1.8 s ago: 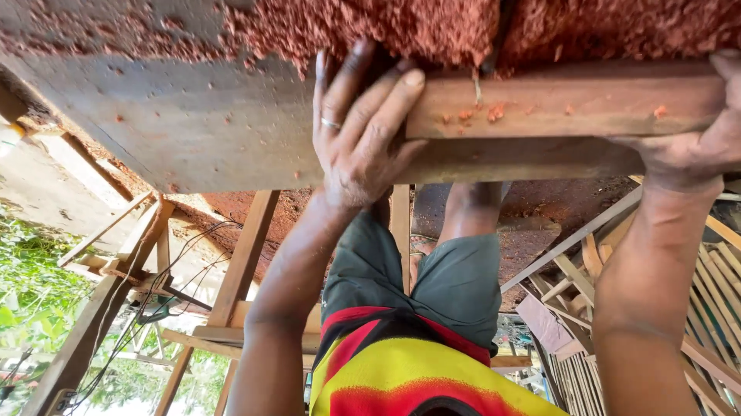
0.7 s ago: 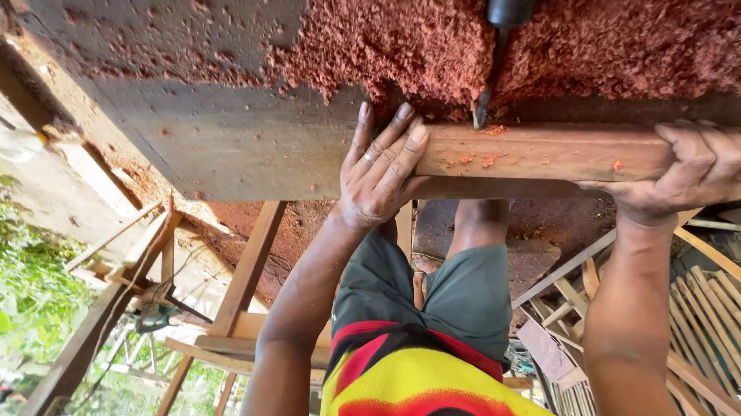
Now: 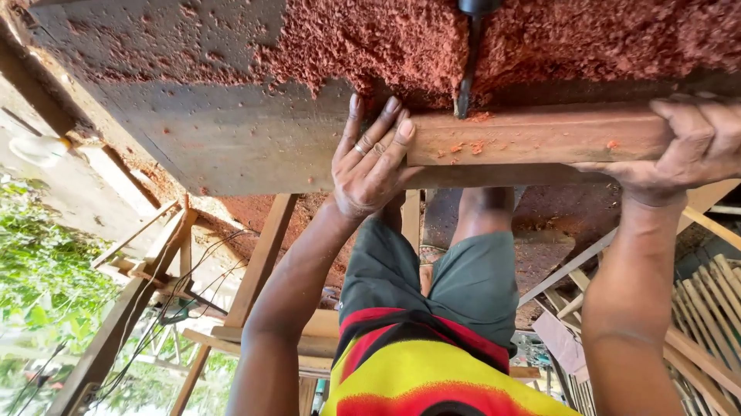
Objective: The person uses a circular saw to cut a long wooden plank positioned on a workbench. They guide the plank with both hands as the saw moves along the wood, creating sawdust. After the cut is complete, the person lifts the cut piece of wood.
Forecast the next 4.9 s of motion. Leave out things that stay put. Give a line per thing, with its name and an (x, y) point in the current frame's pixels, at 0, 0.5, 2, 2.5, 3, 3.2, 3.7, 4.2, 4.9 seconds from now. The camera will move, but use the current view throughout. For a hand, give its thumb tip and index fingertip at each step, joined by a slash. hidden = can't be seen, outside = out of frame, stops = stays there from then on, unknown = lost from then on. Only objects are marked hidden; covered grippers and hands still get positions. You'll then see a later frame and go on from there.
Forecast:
reddish-brown wooden plank: (556, 135) (559, 132) (554, 112) (553, 143) (555, 140) (556, 139) (558, 140) (557, 136) (563, 132)
left hand: (445, 170)/(412, 125) (437, 170)/(413, 128) (437, 155)/(411, 104) (432, 170)/(413, 124) (433, 168)/(417, 126) (433, 167)/(417, 125) (435, 164)/(417, 125) (446, 163)/(417, 122) (436, 157)/(418, 119)
right hand: (574, 179)/(664, 107) (573, 163)/(670, 107) unknown

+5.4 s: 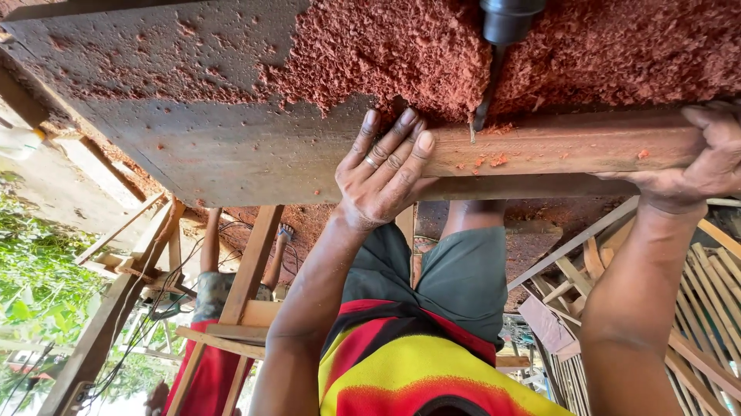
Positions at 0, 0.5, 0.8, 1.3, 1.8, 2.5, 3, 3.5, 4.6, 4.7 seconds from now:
reddish-brown wooden plank: (577, 143) (582, 139) (581, 144) (563, 169) (569, 169) (572, 165) (578, 158) (574, 157) (579, 147) (579, 145)
left hand: (445, 175)/(431, 140) (449, 170)/(431, 131) (454, 170)/(429, 127) (448, 196)/(430, 151) (443, 188)/(431, 151) (433, 172)/(434, 148) (431, 172)/(437, 149) (434, 159)/(436, 147) (433, 148)/(436, 134) (431, 146)/(434, 131)
right hand: (591, 181)/(696, 116) (623, 175)/(698, 107) (590, 168)/(699, 101) (584, 193)/(671, 136) (593, 201)/(664, 145) (595, 197)/(670, 142) (604, 196)/(678, 136) (599, 196)/(677, 135) (610, 187)/(683, 129) (612, 187)/(683, 125)

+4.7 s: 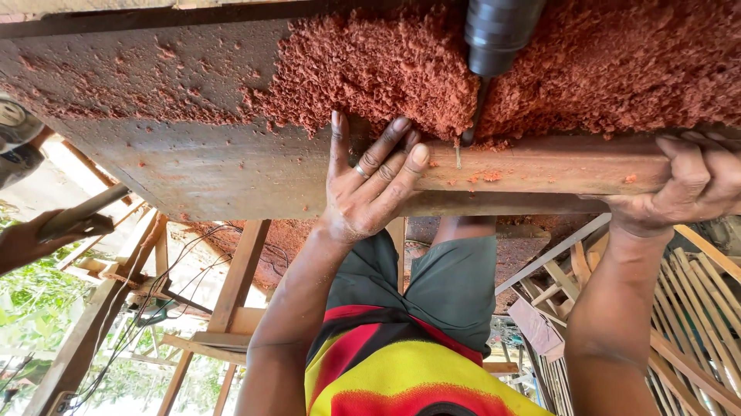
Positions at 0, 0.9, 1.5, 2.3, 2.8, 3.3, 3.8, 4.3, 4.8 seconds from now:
reddish-brown wooden plank: (568, 164) (561, 187) (566, 181) (566, 175) (570, 169) stops
left hand: (420, 162)/(423, 149) (440, 193)/(422, 165) (432, 181)/(426, 162) (430, 179)/(427, 160) (434, 187)/(424, 163) (430, 181)/(424, 165) (425, 176)/(426, 163) (426, 172)/(425, 159) (426, 169)/(427, 155)
right hand: (601, 205)/(670, 144) (571, 220)/(656, 157) (597, 216)/(659, 159) (598, 211)/(668, 150) (608, 203)/(667, 139) (604, 201)/(668, 142) (601, 201)/(674, 149) (612, 206)/(677, 141) (612, 202)/(684, 141)

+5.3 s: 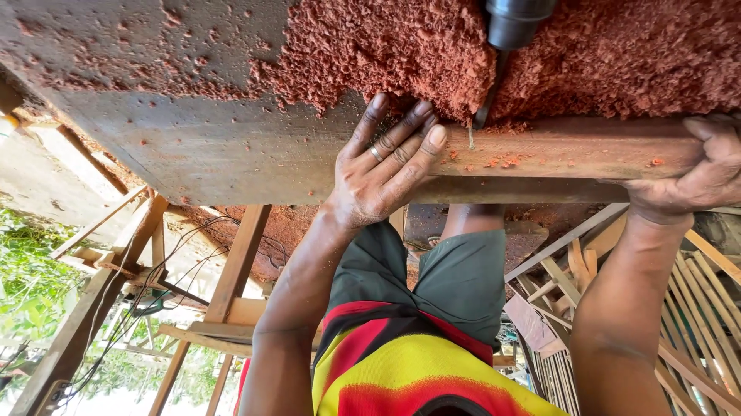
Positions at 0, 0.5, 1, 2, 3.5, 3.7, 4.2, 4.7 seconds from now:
reddish-brown wooden plank: (586, 148) (591, 146) (590, 156) (576, 165) (590, 156) (587, 157) (591, 151) (593, 147)
left hand: (436, 147)/(441, 130) (459, 159)/(437, 128) (451, 170)/(433, 135) (443, 167)/(437, 149) (450, 158)/(447, 144) (450, 154)/(449, 143) (454, 158)/(451, 139) (454, 149)/(452, 135)
right hand: (615, 190)/(695, 132) (607, 159)/(701, 118) (600, 191)/(696, 126) (599, 204)/(676, 141) (626, 192)/(686, 132) (623, 195)/(685, 132) (605, 194)/(695, 128) (621, 187)/(696, 130)

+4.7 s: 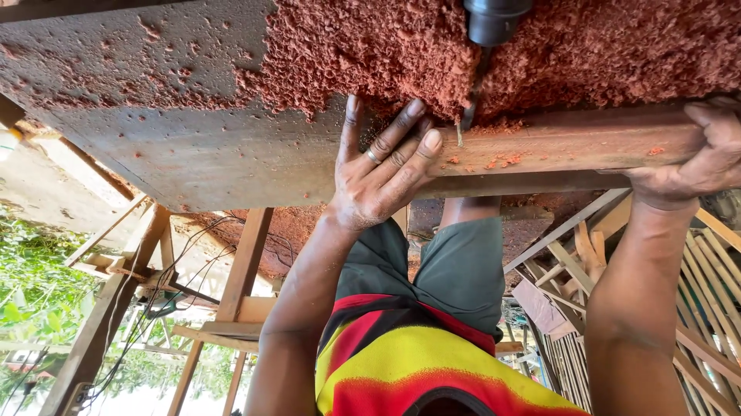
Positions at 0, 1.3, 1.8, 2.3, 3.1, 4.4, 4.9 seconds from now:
reddish-brown wooden plank: (586, 141) (601, 146) (614, 149) (607, 150) (610, 127) (594, 131) (598, 133)
left hand: (444, 150)/(439, 138) (449, 172)/(434, 121) (450, 179)/(437, 118) (465, 186)/(436, 122) (440, 146)/(442, 106) (435, 165)/(433, 115) (442, 176)/(431, 122)
right hand: (618, 178)/(694, 116) (590, 180)/(700, 107) (630, 190)/(696, 105) (604, 192)/(690, 116) (608, 157)/(712, 81) (622, 150)/(740, 97) (624, 179)/(689, 96)

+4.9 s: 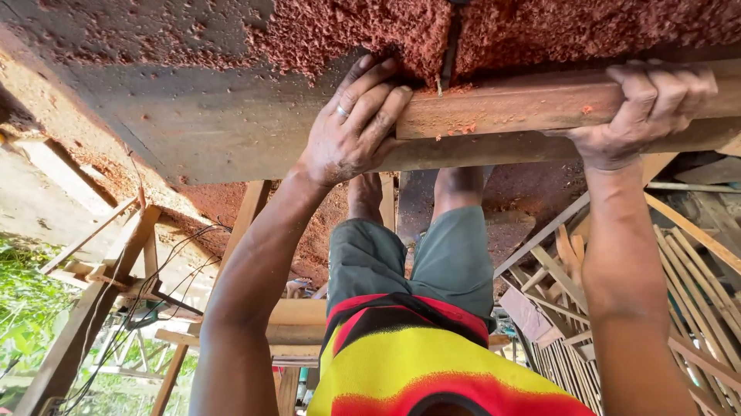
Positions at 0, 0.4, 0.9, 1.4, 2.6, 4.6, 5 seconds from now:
reddish-brown wooden plank: (544, 101) (544, 105) (536, 98) (531, 106) (523, 93) (544, 92) (551, 97)
left hand: (418, 141)/(406, 90) (414, 142)/(403, 92) (424, 138)/(404, 81) (389, 111)/(403, 85) (386, 110)/(395, 81) (414, 111)/(394, 61) (414, 134)/(398, 74)
right hand: (570, 143)/(617, 75) (559, 147)/(608, 85) (543, 133)/(621, 71) (552, 147)/(603, 88) (537, 99)/(618, 56) (532, 116)/(632, 30) (532, 126)/(613, 57)

